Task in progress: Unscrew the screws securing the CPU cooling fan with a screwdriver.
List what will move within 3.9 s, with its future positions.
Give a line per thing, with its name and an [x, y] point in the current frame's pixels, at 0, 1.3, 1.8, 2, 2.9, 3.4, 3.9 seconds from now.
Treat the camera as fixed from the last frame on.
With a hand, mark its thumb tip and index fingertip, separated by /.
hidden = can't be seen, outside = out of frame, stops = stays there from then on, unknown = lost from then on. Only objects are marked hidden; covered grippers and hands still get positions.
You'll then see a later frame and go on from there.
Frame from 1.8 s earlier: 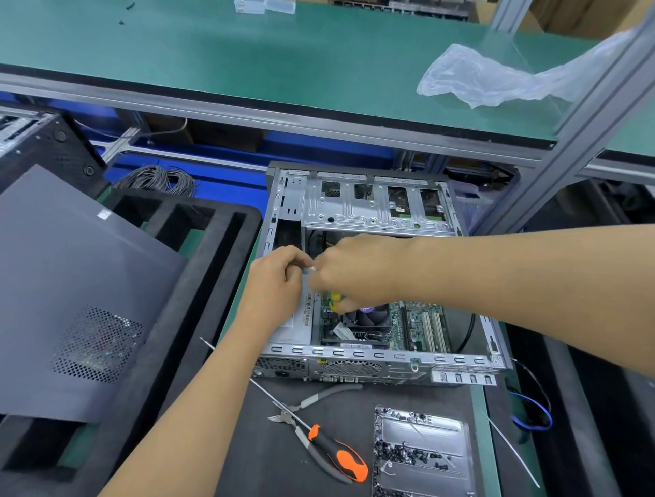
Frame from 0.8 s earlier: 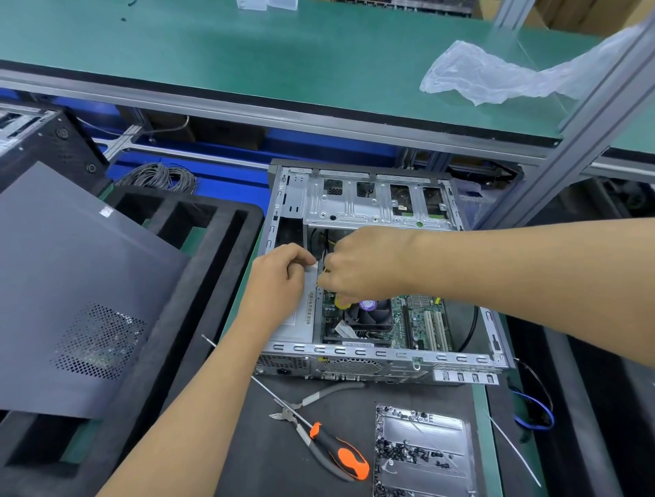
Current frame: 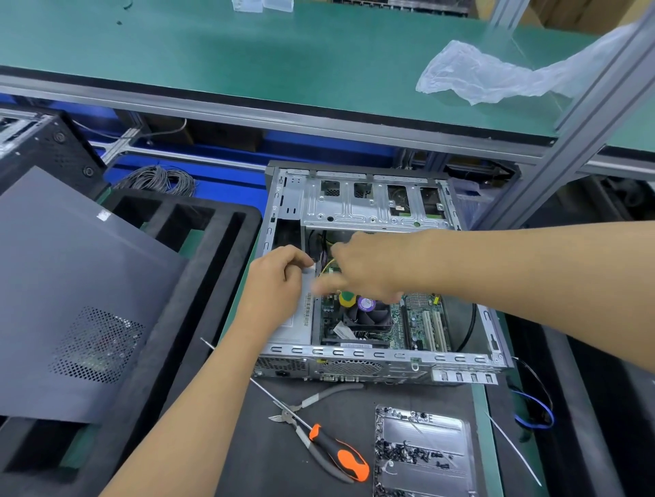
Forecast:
green and yellow screwdriver: [347, 298] [348, 301] [336, 284] [341, 293] [344, 290] [340, 298] [338, 287]
right hand: [363, 292]/[324, 278] [348, 284]/[350, 277] [319, 289]/[351, 275] [344, 282]/[330, 276] [320, 287]/[350, 265] [312, 280]/[346, 277] [310, 296]/[353, 274]

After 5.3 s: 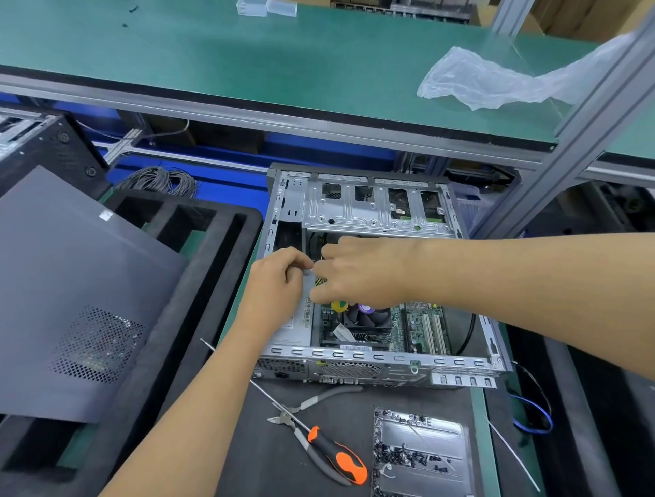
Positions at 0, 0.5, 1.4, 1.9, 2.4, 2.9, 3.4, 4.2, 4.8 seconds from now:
green and yellow screwdriver: [339, 305] [338, 310] [346, 306] [346, 300] [349, 297] [348, 297] [344, 300] [343, 303] [338, 296]
right hand: [337, 290]/[320, 289] [336, 297]/[315, 289] [334, 288]/[349, 270] [325, 288]/[362, 275] [344, 277]/[340, 273] [324, 286]/[356, 272] [315, 298]/[351, 283] [328, 286]/[340, 267] [342, 287]/[325, 280]

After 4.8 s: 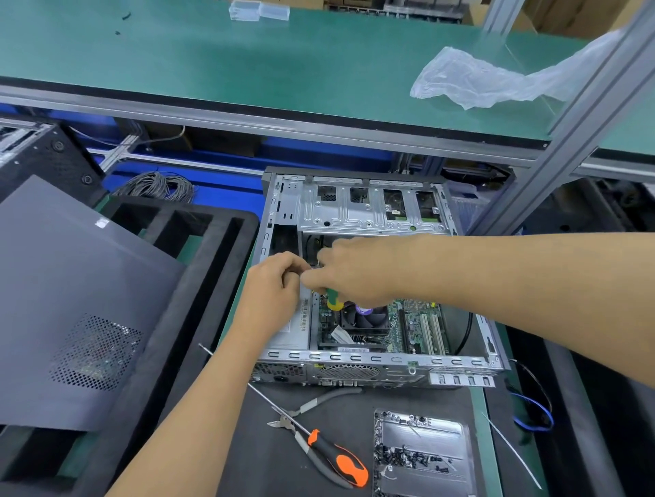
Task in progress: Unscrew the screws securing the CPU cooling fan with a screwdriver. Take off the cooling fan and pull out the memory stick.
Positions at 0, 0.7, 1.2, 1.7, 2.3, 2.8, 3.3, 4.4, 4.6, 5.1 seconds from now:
green and yellow screwdriver: [334, 298] [337, 297] [338, 297] [337, 305] [339, 297] [344, 241] [306, 229] [307, 229] [309, 228] [340, 232]
CPU cooling fan with heatsink: [364, 317] [364, 317] [364, 317] [364, 317] [364, 317] [364, 317] [362, 309] [406, 284] [433, 287] [552, 308]
left hand: [286, 276]/[307, 275] [284, 275]/[307, 272] [283, 275]/[306, 272] [284, 275]/[307, 272] [315, 292]/[321, 285] [350, 266]/[353, 251] [324, 242]/[315, 232] [324, 243]/[314, 234] [325, 243]/[313, 233] [353, 251]/[344, 239]
right hand: [337, 289]/[321, 282] [334, 315]/[321, 288] [343, 299]/[323, 283] [344, 293]/[324, 291] [348, 285]/[319, 279] [330, 251]/[337, 219] [357, 338]/[349, 273] [394, 300]/[404, 248] [427, 287]/[439, 243] [555, 288]/[532, 296]

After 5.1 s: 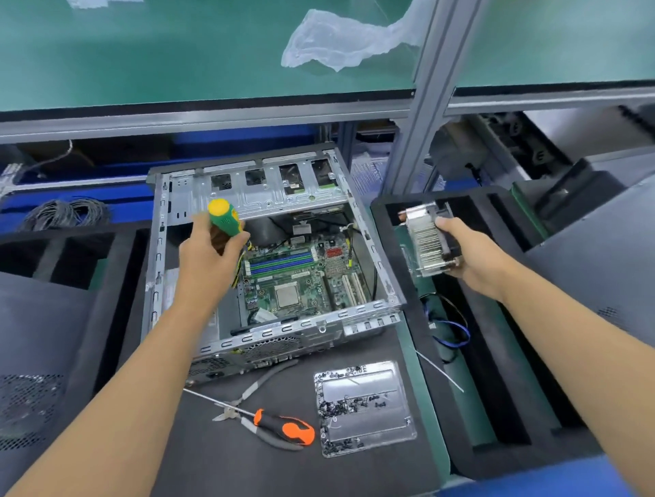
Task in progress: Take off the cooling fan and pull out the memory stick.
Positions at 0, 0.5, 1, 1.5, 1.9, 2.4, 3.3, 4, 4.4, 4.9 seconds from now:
green and yellow screwdriver: [226, 218] [261, 234] [260, 244] [269, 246] [301, 241] [335, 274] [342, 354] [358, 351] [340, 356] [340, 356]
CPU cooling fan with heatsink: [430, 240] [429, 257] [415, 254] stops
left hand: [246, 234]/[232, 225] [288, 242]/[281, 230] [289, 252]/[284, 242] [291, 255]/[284, 243] [305, 251]/[301, 228] [342, 296]/[338, 261] [296, 397]/[307, 379] [337, 348]/[340, 340] [271, 255]/[272, 244] [269, 248]/[251, 252]
right hand: [431, 222]/[421, 234] [436, 238]/[431, 256] [426, 243]/[422, 258] [427, 259]/[434, 263] [399, 204]/[394, 196] [351, 275]/[347, 261] [362, 354]/[366, 339] [379, 341]/[383, 340] [341, 248]/[330, 239] [324, 244]/[326, 251]

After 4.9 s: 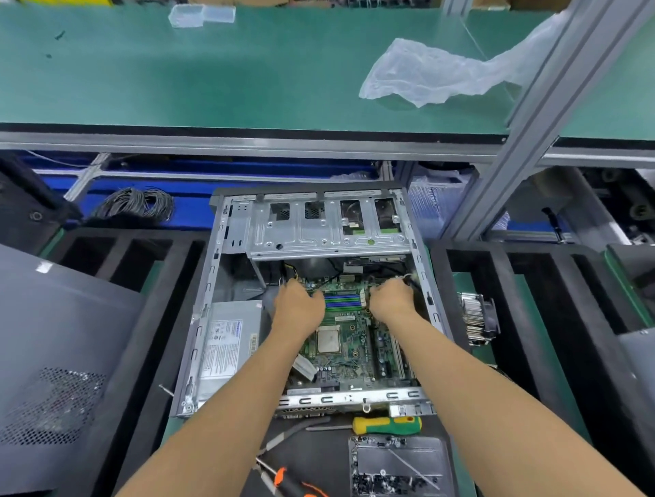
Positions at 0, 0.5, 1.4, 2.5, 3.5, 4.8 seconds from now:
green memory stick: [343, 296] [343, 296] [343, 296] [343, 296] [343, 296] [324, 291]
left hand: [318, 289]/[298, 287] [307, 302]/[292, 291] [306, 305]/[285, 275] [286, 297]/[292, 292] [284, 288]/[290, 294] [288, 289]/[301, 282]
right hand: [375, 289]/[376, 296] [366, 288]/[371, 298] [369, 288]/[375, 290] [366, 287]/[365, 289] [353, 280]/[350, 289] [345, 291]/[345, 285]

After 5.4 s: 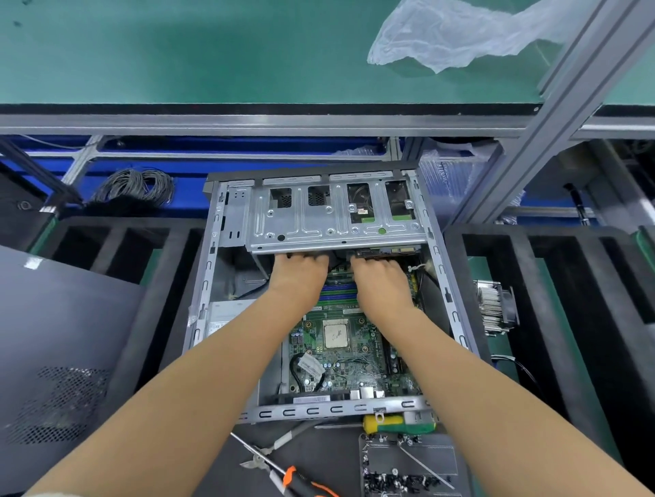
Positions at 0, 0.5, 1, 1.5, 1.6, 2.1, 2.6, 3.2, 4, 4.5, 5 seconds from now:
green memory stick: [340, 282] [362, 320] [534, 352] [479, 374] [478, 376] [480, 365] [481, 354] stops
left hand: [302, 281]/[314, 260] [354, 308]/[359, 306] [368, 323]/[369, 320] [316, 323]/[323, 322] [321, 326]/[323, 322] [340, 348]/[335, 316] [335, 350]/[333, 320] [333, 344]/[334, 318] [331, 340]/[333, 315] [331, 334]/[335, 318] [337, 341]/[335, 318]
right hand: [371, 281]/[357, 257] [381, 313]/[380, 316] [534, 350]/[529, 355] [479, 377]/[491, 378] [479, 378]/[495, 379] [360, 321]/[373, 318] [353, 339]/[359, 331] [349, 351]/[365, 337] [345, 353]/[357, 334] [339, 340]/[347, 330] [340, 330]/[348, 323]

